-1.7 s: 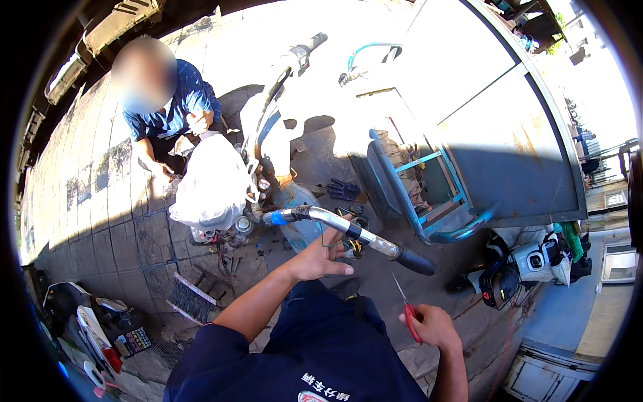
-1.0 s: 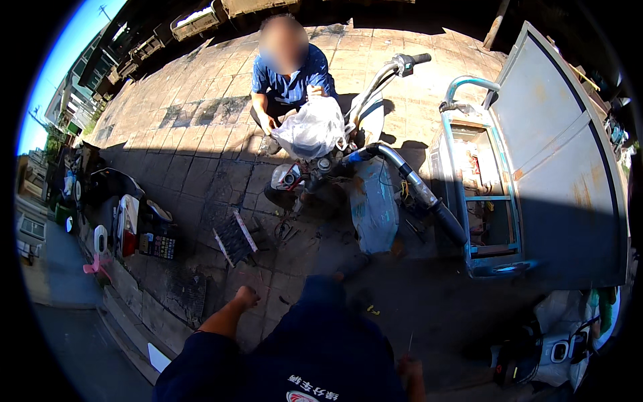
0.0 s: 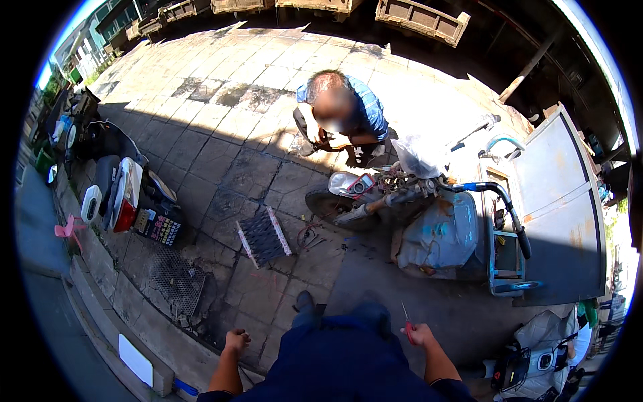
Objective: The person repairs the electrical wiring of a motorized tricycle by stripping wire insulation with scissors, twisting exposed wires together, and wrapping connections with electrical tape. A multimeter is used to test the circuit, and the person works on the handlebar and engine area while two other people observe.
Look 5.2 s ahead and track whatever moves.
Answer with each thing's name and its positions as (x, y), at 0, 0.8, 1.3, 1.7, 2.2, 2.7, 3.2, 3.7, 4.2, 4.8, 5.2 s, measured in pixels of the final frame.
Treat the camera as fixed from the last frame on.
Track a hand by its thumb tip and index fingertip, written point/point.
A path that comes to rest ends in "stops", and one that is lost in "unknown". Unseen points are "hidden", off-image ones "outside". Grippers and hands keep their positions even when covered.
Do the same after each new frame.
red-handled scissors: (408, 327) (394, 299) (356, 323) (322, 345) (291, 323) (332, 300) (316, 278) (324, 271) (307, 290) (300, 300) hidden
yellow plastic scrap: (338, 277) (338, 277) (338, 277) (338, 277) (338, 277) (338, 277) (338, 277) (338, 277) (366, 316) stops
left hand: (249, 334)/(247, 332) (239, 298)/(240, 299) (180, 241)/(183, 240) (218, 178)/(219, 179) (229, 161)/(229, 164) (285, 150)/(285, 149) (296, 130)/(300, 125) (246, 141)/(249, 137) (236, 173)/(234, 173) (255, 178)/(255, 175) (274, 150)/(275, 145)
right hand: (407, 328)/(414, 331) (390, 304)/(394, 310) (346, 322)/(350, 332) (318, 336)/(316, 345) (290, 314)/(284, 325) (338, 292)/(323, 305) (320, 273)/(309, 279) (327, 268)/(318, 274) (313, 286)/(304, 294) (302, 295)/(303, 294) (316, 311)/(316, 312)

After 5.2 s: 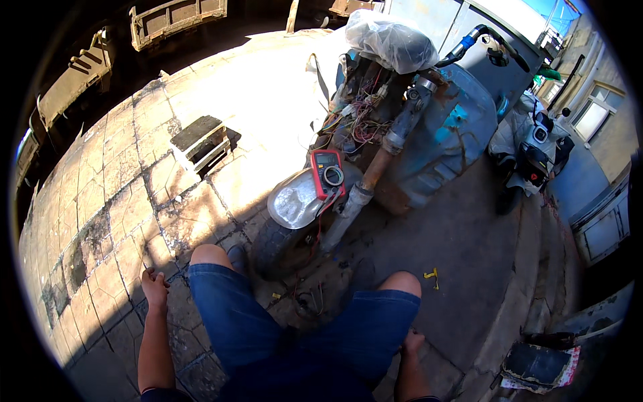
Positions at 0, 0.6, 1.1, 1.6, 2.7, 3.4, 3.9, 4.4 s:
red-handled scissors: hidden hidden hidden hidden (348, 355) (352, 351) (396, 321) (497, 130)
left hand: (161, 274)/(155, 267) (286, 162)/(276, 146) (319, 183)/(323, 171) (316, 194)/(328, 181) (298, 196)/(302, 178) (328, 212)/(340, 194) (302, 220)/(303, 201) (215, 213)/(211, 205)
right hand: (410, 331)/(409, 331) (370, 197)/(371, 192) (356, 193)/(353, 178) (350, 197)/(347, 180) (343, 356)/(350, 358) (341, 352)/(343, 353) (394, 314)/(397, 315) (497, 121)/(480, 132)

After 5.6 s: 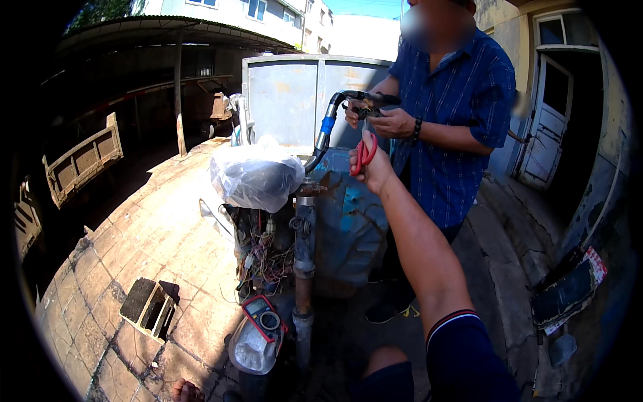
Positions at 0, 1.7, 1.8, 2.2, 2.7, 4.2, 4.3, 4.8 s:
red-handled scissors: (364, 149) (415, 285) (415, 280) (371, 341) (332, 299) (303, 317) (303, 313) (421, 335)
left hand: (186, 388)/(185, 385) outside/(360, 385) outside/(360, 386) outside/(277, 381) (274, 332)/(268, 321) (261, 299)/(260, 300) (254, 297)/(253, 299) outside
right hand: (368, 130)/(353, 152) (446, 320)/(400, 337) (444, 323)/(397, 335) (379, 346)/(358, 350) (341, 310)/(315, 313) (299, 324)/(307, 334) (301, 323)/(308, 332) (421, 329)/(412, 341)

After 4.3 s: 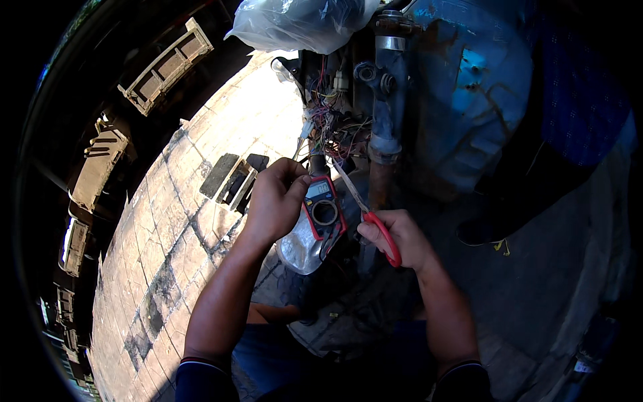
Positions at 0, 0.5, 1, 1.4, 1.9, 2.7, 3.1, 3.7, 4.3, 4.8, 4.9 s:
red-handled scissors: (368, 214) (499, 293) (429, 363) hidden hidden hidden hidden hidden hidden hidden hidden
roll of black electrical tape: (323, 212) (323, 212) (323, 212) (323, 212) (323, 212) (293, 330) (292, 343) (294, 349) (294, 351) (300, 351) (300, 353)
left hand: (307, 179)/(306, 182) (316, 319)/(315, 317) (311, 329)/(316, 321) (324, 333)/(326, 321) (310, 254)/(311, 240) (291, 352)/(291, 343) (292, 363)/(291, 354) (289, 369)/(288, 360) (290, 371)/(291, 362) (307, 381)/(285, 361) (302, 381)/(281, 363)
right hand: (359, 230)/(367, 242) (502, 287)/(486, 294) (425, 362)/(426, 371) (425, 362)/(427, 365) (457, 337)/(453, 338) (332, 341)/(322, 336) (323, 348)/(315, 345) (326, 356)/(320, 349) (332, 359)/(326, 347) (348, 327)/(344, 323) (349, 326)/(343, 318)

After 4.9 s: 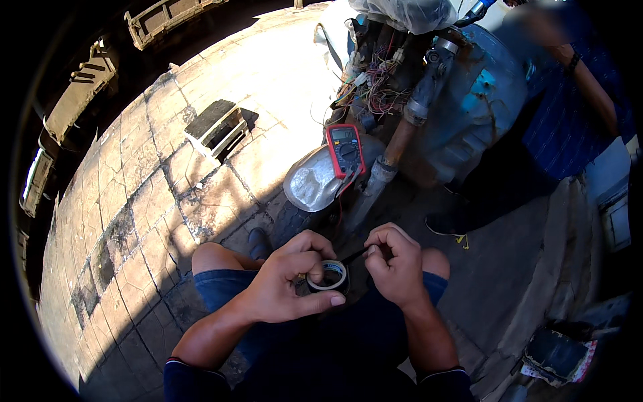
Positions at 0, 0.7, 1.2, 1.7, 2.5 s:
roll of black electrical tape: (328, 276) (322, 281) (331, 289) (341, 278) hidden
left hand: (338, 303)/(312, 285) (329, 295)/(332, 265) (337, 302)/(346, 271) (345, 277)/(346, 271) (359, 156)/(355, 133)
right hand: (372, 253)/(369, 244) (343, 282)/(342, 274) (348, 294)/(339, 285) (352, 280)/(356, 276) (379, 290)/(374, 285)

